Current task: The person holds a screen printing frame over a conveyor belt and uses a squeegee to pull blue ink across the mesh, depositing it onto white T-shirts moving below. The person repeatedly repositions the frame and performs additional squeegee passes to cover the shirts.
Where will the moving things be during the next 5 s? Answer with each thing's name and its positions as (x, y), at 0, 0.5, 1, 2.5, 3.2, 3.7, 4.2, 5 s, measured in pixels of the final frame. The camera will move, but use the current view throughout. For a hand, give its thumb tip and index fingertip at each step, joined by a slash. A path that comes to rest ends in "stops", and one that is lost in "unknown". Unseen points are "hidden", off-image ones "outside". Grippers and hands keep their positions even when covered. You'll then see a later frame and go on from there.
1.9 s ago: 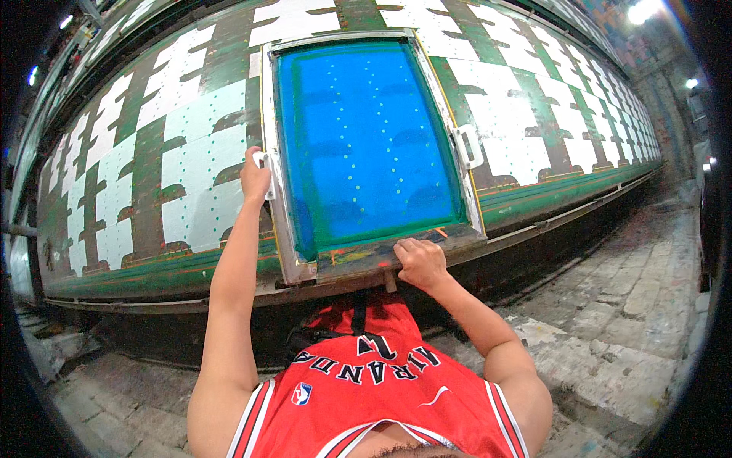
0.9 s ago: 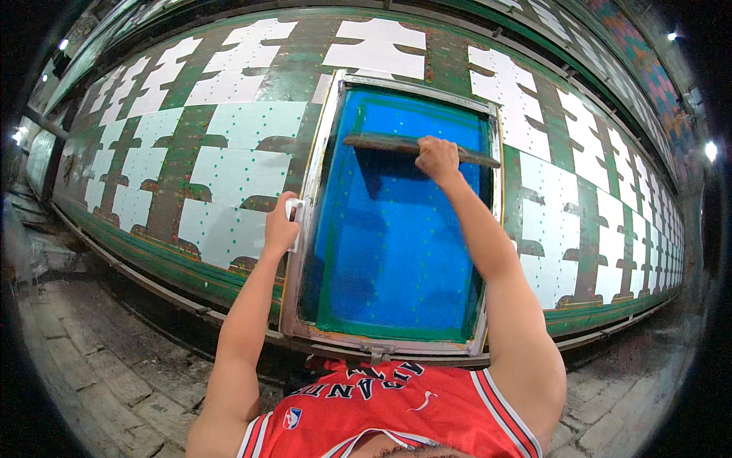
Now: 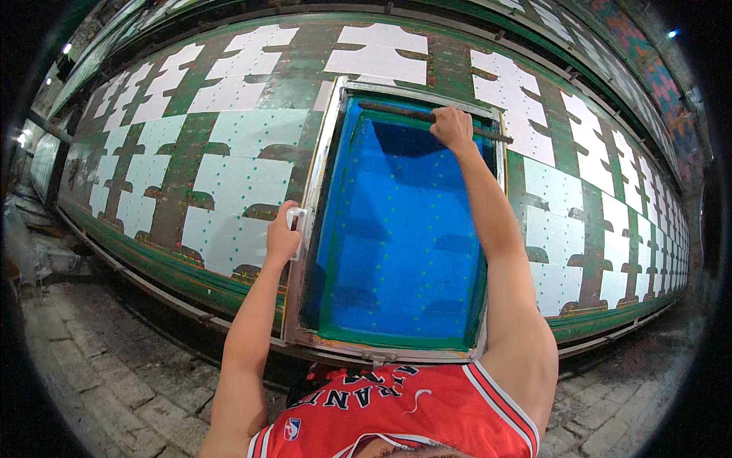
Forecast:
blue mesh screen printing frame: (403, 218) (401, 220) (396, 207) (376, 198) (369, 179) (390, 175) (399, 188) (416, 183)
paint-stained squeegee: (437, 119) (432, 138) (402, 253) (352, 313) (333, 308) (361, 317) (374, 331) (378, 320)
left hand: (296, 230)/(295, 205) (291, 229)/(295, 204) (291, 206)/(293, 184) (265, 193)/(261, 189) (240, 168)/(235, 165) (257, 172)/(254, 149) (273, 186)/(269, 172) (296, 166)/(292, 153)
right hand: (438, 126)/(435, 120) (433, 140)/(433, 138) (406, 263)/(406, 254) (461, 251)/(474, 240) (458, 248)/(472, 235) (491, 248)/(505, 232) (501, 261)/(514, 249) (514, 263)/(526, 253)

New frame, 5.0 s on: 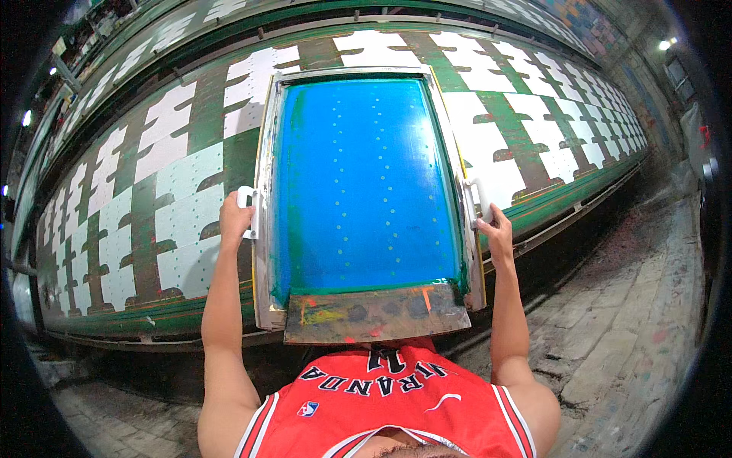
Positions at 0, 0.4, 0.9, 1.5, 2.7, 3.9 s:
blue mesh screen printing frame: (363, 183) (357, 174) (357, 173) (359, 174) (341, 189) (353, 194)
paint-stained squeegee: (376, 315) (386, 305) (387, 302) (388, 304) (372, 310) (380, 304)
left hand: (254, 209)/(245, 198) (247, 213)/(242, 205) (243, 211)/(238, 202) (241, 212)/(238, 207) (240, 238)/(237, 235) (257, 232)/(248, 229)
right hand: (479, 221)/(490, 205) (476, 202)/(486, 185) (477, 201)/(482, 182) (476, 200)/(481, 181) (452, 217)/(454, 197) (454, 213)/(464, 197)

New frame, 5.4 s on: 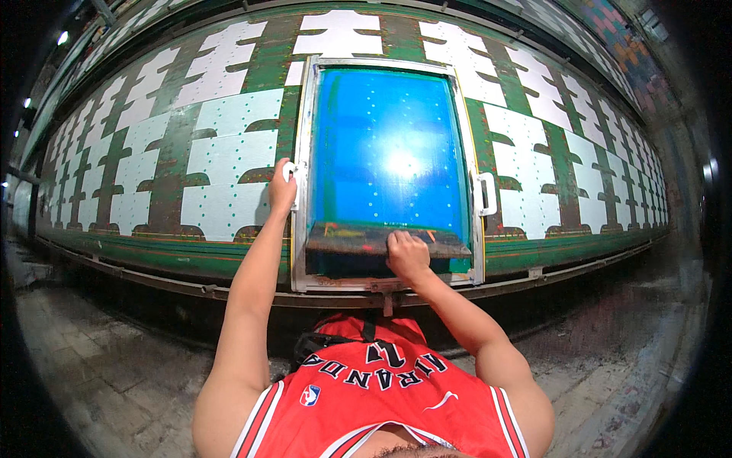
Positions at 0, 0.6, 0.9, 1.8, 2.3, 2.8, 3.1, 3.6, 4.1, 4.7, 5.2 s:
paint-stained squeegee: (388, 242) (387, 124) (403, 86) (402, 155) (389, 262) (388, 282) (393, 284) (393, 284) (393, 284) (393, 284) (380, 283)
left hand: (289, 176)/(286, 157) (280, 195)/(277, 180) (280, 195)/(276, 179) (279, 193)/(276, 177) (283, 170)/(281, 157) (280, 180)/(268, 162) (279, 181)/(267, 176) (280, 184)/(270, 182) (286, 182)/(275, 179) (285, 183)/(275, 181) (267, 181)/(259, 178)
right hand: (394, 245)/(395, 243) (392, 127)/(392, 127) (408, 90)/(406, 87) (410, 159)/(409, 158) (397, 267)/(396, 259) (415, 304)/(403, 285) (550, 406)/(558, 408) (537, 418)/(557, 432) (511, 450)/outside (484, 210)/(489, 197) (474, 210)/(476, 203)

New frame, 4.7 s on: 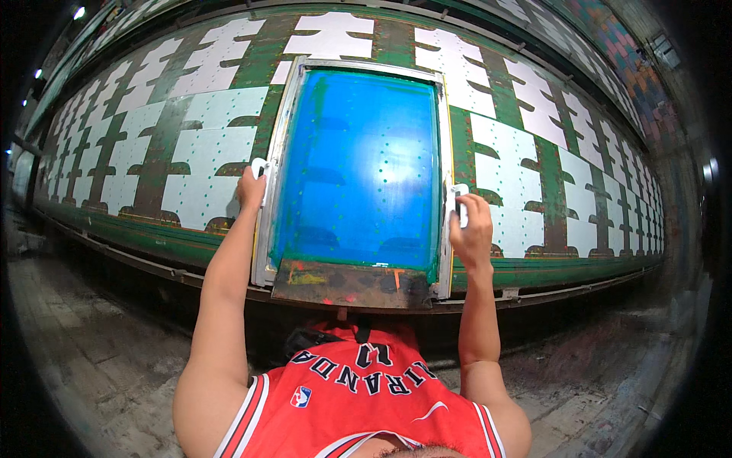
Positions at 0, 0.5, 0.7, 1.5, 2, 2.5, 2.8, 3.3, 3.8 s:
blue mesh screen printing frame: (361, 169) (355, 168) (347, 156) (355, 150) (363, 146) (363, 147) (373, 149) (373, 143) (354, 161)
paint-stained squeegee: (351, 285) (343, 284) (335, 280) (341, 286) (340, 285) (338, 283) (353, 280) (368, 264) (346, 276)
left hand: (264, 176)/(254, 174) (246, 173)/(240, 169) (233, 160)/(225, 155) (230, 161)/(225, 156) (238, 155)/(233, 150) (238, 149)/(234, 146) (249, 150)/(245, 144) (263, 162)/(258, 152) (251, 177)/(246, 169)
right hand: (456, 219)/(462, 205) (451, 219)/(454, 212) (450, 217)/(452, 208) (461, 213)/(471, 200) (466, 218)/(474, 208) (464, 217)/(471, 208) (474, 211)/(478, 207) (471, 198)/(476, 192) (450, 215)/(455, 208)

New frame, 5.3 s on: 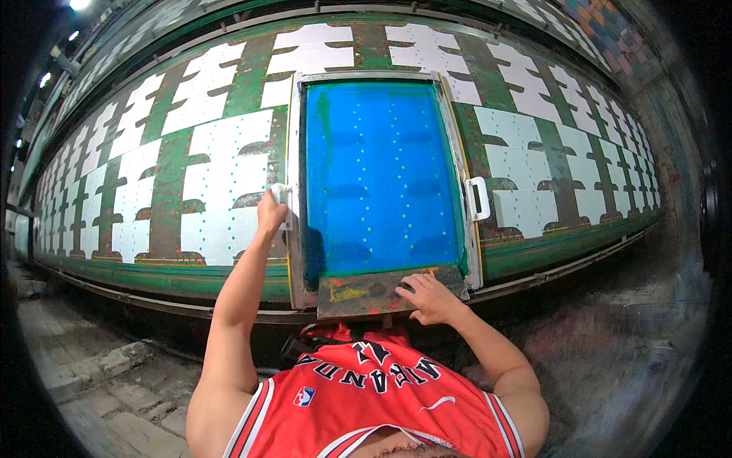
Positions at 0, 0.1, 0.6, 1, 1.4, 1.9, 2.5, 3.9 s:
blue mesh screen printing frame: (380, 177) (379, 180) (389, 172) (388, 169) (381, 179) (381, 194) (380, 202) (374, 179)
paint-stained squeegee: (391, 292) (393, 293) (411, 265) (419, 271) (404, 249) (390, 142) (386, 93) (386, 280)
left hand: (279, 205)/(274, 190) (282, 205)/(277, 185) (295, 192)/(291, 170) (293, 188)/(289, 166) (284, 202)/(280, 181) (285, 225)/(281, 202) (284, 244)/(279, 217) (277, 195)/(270, 182)
right hand: (413, 315)/(403, 290) (414, 308)/(401, 292) (423, 274)/(413, 261) (431, 280)/(423, 266) (411, 251)/(407, 242) (394, 146)/(391, 142) (393, 100)/(392, 97) (391, 290)/(386, 274)

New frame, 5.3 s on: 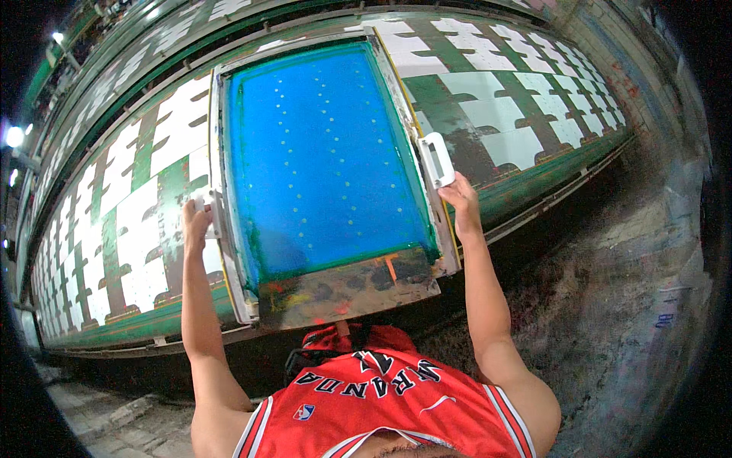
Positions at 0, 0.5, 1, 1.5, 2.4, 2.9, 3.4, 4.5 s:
blue mesh screen printing frame: (323, 160) (365, 169) (377, 167) (372, 180) (356, 163) (357, 134) (365, 158) (360, 169)
paint-stained squeegee: (348, 289) (363, 301) (372, 300) (387, 318) (397, 290) (408, 254) (403, 281) (397, 286)
left hand: (206, 214)/(206, 204) (245, 196)/(245, 184) (254, 190)/(254, 179) (252, 221)/(248, 207) (237, 218)/(235, 210) (252, 194)/(243, 180) (252, 215)/(247, 201) (248, 220)/(241, 208)
right hand: (441, 190)/(442, 173) (480, 224)/(483, 210) (489, 224)/(491, 212) (491, 229)/(492, 215) (480, 175)/(479, 161) (481, 146)/(480, 137) (488, 178)/(484, 164) (474, 184)/(480, 171)

